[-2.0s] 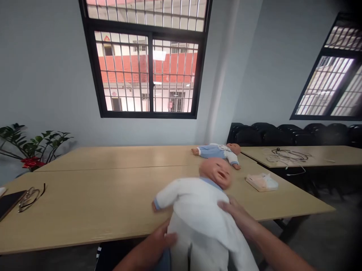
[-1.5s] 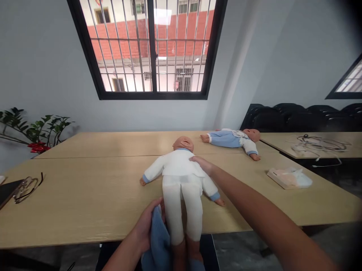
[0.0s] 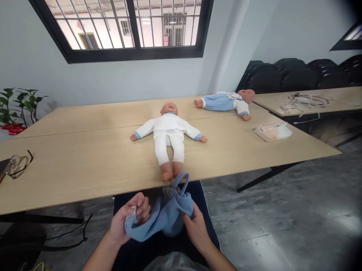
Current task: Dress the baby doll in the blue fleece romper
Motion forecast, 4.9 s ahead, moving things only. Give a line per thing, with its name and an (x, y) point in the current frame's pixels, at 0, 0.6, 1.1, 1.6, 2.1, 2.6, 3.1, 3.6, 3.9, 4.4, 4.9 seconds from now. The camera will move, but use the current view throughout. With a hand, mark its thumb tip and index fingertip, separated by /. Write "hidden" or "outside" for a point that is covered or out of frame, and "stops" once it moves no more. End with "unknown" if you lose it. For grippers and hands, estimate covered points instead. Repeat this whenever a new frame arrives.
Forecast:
blue fleece romper: (164, 214) (186, 235) (199, 233) (188, 157) (184, 155) (184, 156) (183, 154) (179, 150) (178, 154) (176, 151) (177, 147)
left hand: (137, 207)/(140, 205) (158, 214)/(170, 187) (155, 221)/(158, 213) (173, 135)/(171, 120) (168, 142)/(165, 140) (166, 135)/(163, 124) (171, 143)/(168, 141) (171, 150)/(169, 143) (166, 137)/(168, 134) (170, 147)/(169, 150) (168, 156)/(172, 134)
right hand: (180, 208)/(178, 199) (193, 243)/(192, 247) (262, 223)/(251, 214) (195, 104)/(192, 99) (194, 118)/(189, 115) (172, 132)/(167, 128) (177, 125)/(174, 123) (178, 121)/(178, 117) (173, 136)/(167, 126) (175, 129)/(171, 129) (176, 138)/(169, 135)

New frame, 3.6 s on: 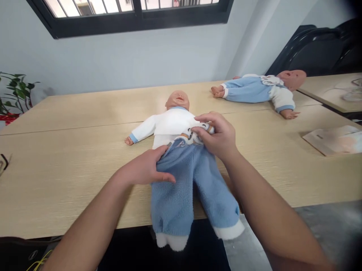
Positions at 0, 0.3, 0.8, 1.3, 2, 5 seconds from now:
blue fleece romper: (191, 181) (188, 187) (186, 182) (187, 174) (187, 173) (173, 197)
left hand: (178, 180)/(175, 159) (171, 153)/(174, 146) (175, 173)/(175, 172) (171, 196)/(179, 148) unknown
right hand: (191, 128)/(192, 121) (181, 156)/(171, 135) (185, 144)/(178, 139) (187, 159)/(175, 150) (180, 164)/(170, 147) (154, 159)/(170, 131)

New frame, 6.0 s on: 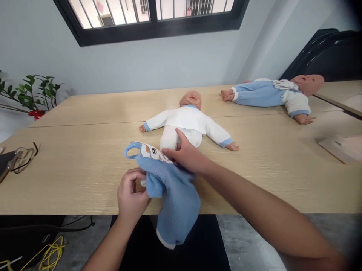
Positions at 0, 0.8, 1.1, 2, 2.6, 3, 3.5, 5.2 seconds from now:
baby doll in white outfit: (183, 129) (182, 130) (182, 124) (185, 122) (188, 118) stops
blue fleece romper: (171, 190) (165, 184) (172, 165) (189, 149) (190, 153) (190, 155) (190, 160) (191, 152)
left hand: (150, 181)/(143, 178) (143, 170)/(139, 165) (142, 171)/(135, 165) (152, 196)/(147, 191) (196, 138)/(193, 120) (206, 128)/(197, 135) (199, 142)/(202, 136) (200, 142)/(202, 139)
right hand: (160, 149)/(178, 130) (170, 151)/(165, 145) (190, 140)/(187, 141) (210, 120)/(205, 122) (215, 132)/(199, 112) (221, 117)/(207, 113) (213, 134)/(198, 118) (204, 124)/(200, 130)

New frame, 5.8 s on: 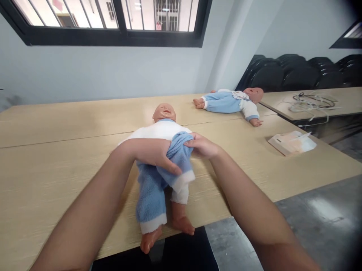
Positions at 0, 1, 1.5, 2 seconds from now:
baby doll in white outfit: (162, 135) (162, 135) (162, 135) (165, 146)
blue fleece romper: (165, 173) (169, 179) (175, 192) (168, 194)
left hand: (180, 165)/(178, 156) (155, 175)/(165, 180) (170, 197)/(168, 205) (175, 200)/(180, 203)
right hand: (184, 144)/(176, 143) (194, 150)/(188, 155) (184, 158)/(184, 165) (179, 147)/(181, 147)

